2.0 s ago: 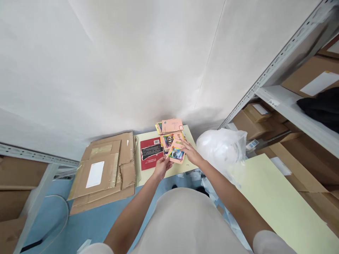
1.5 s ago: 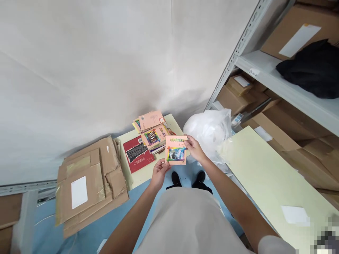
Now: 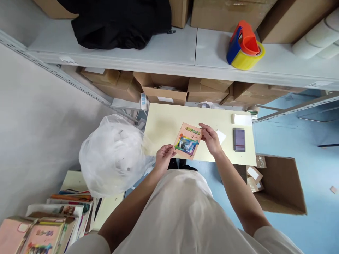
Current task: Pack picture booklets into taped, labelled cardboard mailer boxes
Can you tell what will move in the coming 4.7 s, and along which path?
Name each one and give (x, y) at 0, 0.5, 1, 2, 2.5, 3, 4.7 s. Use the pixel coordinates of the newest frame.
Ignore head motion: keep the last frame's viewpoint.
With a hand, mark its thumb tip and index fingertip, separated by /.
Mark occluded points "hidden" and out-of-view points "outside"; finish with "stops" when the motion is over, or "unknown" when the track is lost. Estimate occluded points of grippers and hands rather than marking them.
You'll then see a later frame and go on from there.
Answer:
pink picture booklet: (188, 140) (187, 138) (188, 133) (196, 136) (191, 134) (194, 136) (158, 115)
left hand: (174, 148)/(173, 148) (174, 144)/(176, 144) (177, 141)/(178, 141) (186, 144)/(181, 139) (181, 145)/(183, 143) (180, 147)/(181, 148) (150, 122)/(153, 118)
right hand: (203, 130)/(199, 126) (199, 131)/(196, 131) (201, 122)/(200, 119) (215, 124)/(210, 122) (200, 127)/(195, 126) (211, 136)/(208, 129) unknown

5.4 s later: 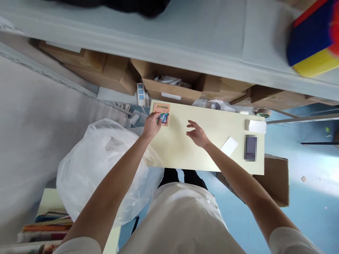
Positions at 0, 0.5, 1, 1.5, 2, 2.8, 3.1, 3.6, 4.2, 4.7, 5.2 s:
orange and blue tape dispenser with yellow tape: (315, 39) (315, 39) (331, 58) (214, 147) (214, 148) (224, 147) stops
white foam wrapping sheet: hidden hidden hidden hidden hidden hidden hidden hidden (108, 170) (107, 186) (96, 196)
left hand: (160, 120)/(162, 115) (294, 65)/(278, 50) (338, 90)/(338, 53) (220, 159)/(213, 147) (219, 160)/(212, 148) (190, 175)/(185, 171) (169, 182)/(165, 173) (109, 168)/(105, 160) (102, 174)/(99, 166) (79, 208)/(85, 197) (43, 219)/(64, 202)
right hand: (187, 132)/(187, 120) outside (332, 97)/(319, 86) (222, 158)/(224, 151) (222, 158)/(226, 152) (221, 164)/(221, 153) (192, 170)/(184, 165) (125, 165)/(119, 160) (90, 180)/(96, 172) (124, 182)/(127, 171) (149, 187)/(146, 170)

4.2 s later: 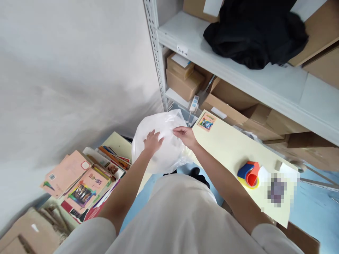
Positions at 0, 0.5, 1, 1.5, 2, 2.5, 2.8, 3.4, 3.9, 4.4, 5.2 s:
pink picture booklet: (207, 122) (207, 122) (207, 122) (207, 122) (207, 122) (207, 122) (207, 122) (207, 122) (207, 122) (208, 124) (224, 164)
white foam wrapping sheet: (168, 138) (183, 143) (201, 138) (268, 153) (265, 155) (219, 146) (215, 153) (205, 152) stops
left hand: (163, 138)/(160, 133) (173, 141)/(175, 138) (197, 126)/(200, 125) (243, 155)/(255, 136) (223, 137)/(214, 131) (197, 125)/(196, 118) (210, 149)/(214, 141) (196, 155)/(206, 151) (204, 137)/(206, 132) (202, 126)/(203, 125) (219, 174)/(221, 166)
right hand: (174, 133)/(174, 132) (199, 141)/(202, 136) (224, 146)/(227, 136) (283, 152)/(277, 144) (330, 179)/(324, 175) (250, 165)/(246, 165) (237, 166)/(231, 163) (218, 174)/(222, 164) (220, 150)/(219, 146) (209, 130)/(209, 129) (227, 174)/(227, 171)

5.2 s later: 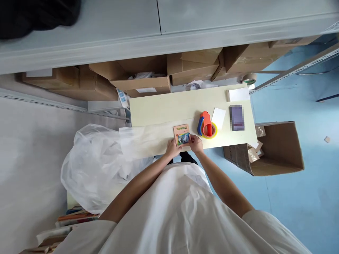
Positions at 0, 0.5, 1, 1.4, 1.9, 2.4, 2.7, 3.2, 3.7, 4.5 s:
pink picture booklet: (182, 135) (182, 136) (186, 137) (185, 133) (178, 132) (181, 133) (183, 129) (170, 129) (179, 129) (163, 132)
white foam wrapping sheet: (156, 140) (156, 140) (163, 137) (165, 133) (165, 133) (167, 134) (169, 129) (167, 128) (175, 130) (166, 132)
left hand: (181, 148)/(180, 140) (182, 153)/(181, 140) (187, 150)/(185, 137) (183, 140)/(187, 135) (172, 135)/(170, 133) (178, 137)/(178, 137) (183, 136)/(186, 139) (165, 132)/(167, 137) (178, 138)/(178, 139) (159, 140)/(160, 141)

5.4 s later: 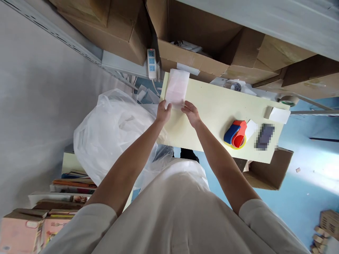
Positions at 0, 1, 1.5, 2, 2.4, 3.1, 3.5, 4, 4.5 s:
cardboard mailer box with white label: hidden outside outside outside outside outside outside (207, 196) (216, 159)
left hand: (170, 104)/(167, 100) (168, 192)/(165, 183) outside unknown
right hand: (181, 108)/(184, 101) (196, 155)/(194, 150) (136, 231)/(135, 223) outside outside outside outside (249, 203)/(247, 193) (261, 174)/(260, 165)

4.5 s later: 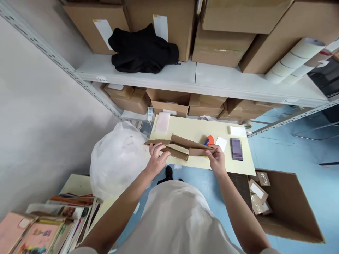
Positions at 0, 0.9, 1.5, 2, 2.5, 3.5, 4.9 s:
cardboard mailer box with white label: (181, 147) (183, 136) (184, 134) (188, 139) (186, 139) (186, 140) (187, 142)
left hand: (167, 153)/(170, 155) (182, 147)/(187, 150) (171, 147)/(169, 130) (173, 145)/(174, 138) (172, 143)/(165, 132) (173, 141)/(173, 131) (187, 147)/(186, 137)
right hand: (207, 149)/(209, 146) (198, 130)/(201, 121) (200, 139)/(202, 133) (203, 147)/(201, 144) (202, 138)/(208, 123) (199, 143)/(200, 132) (207, 149)/(207, 150)

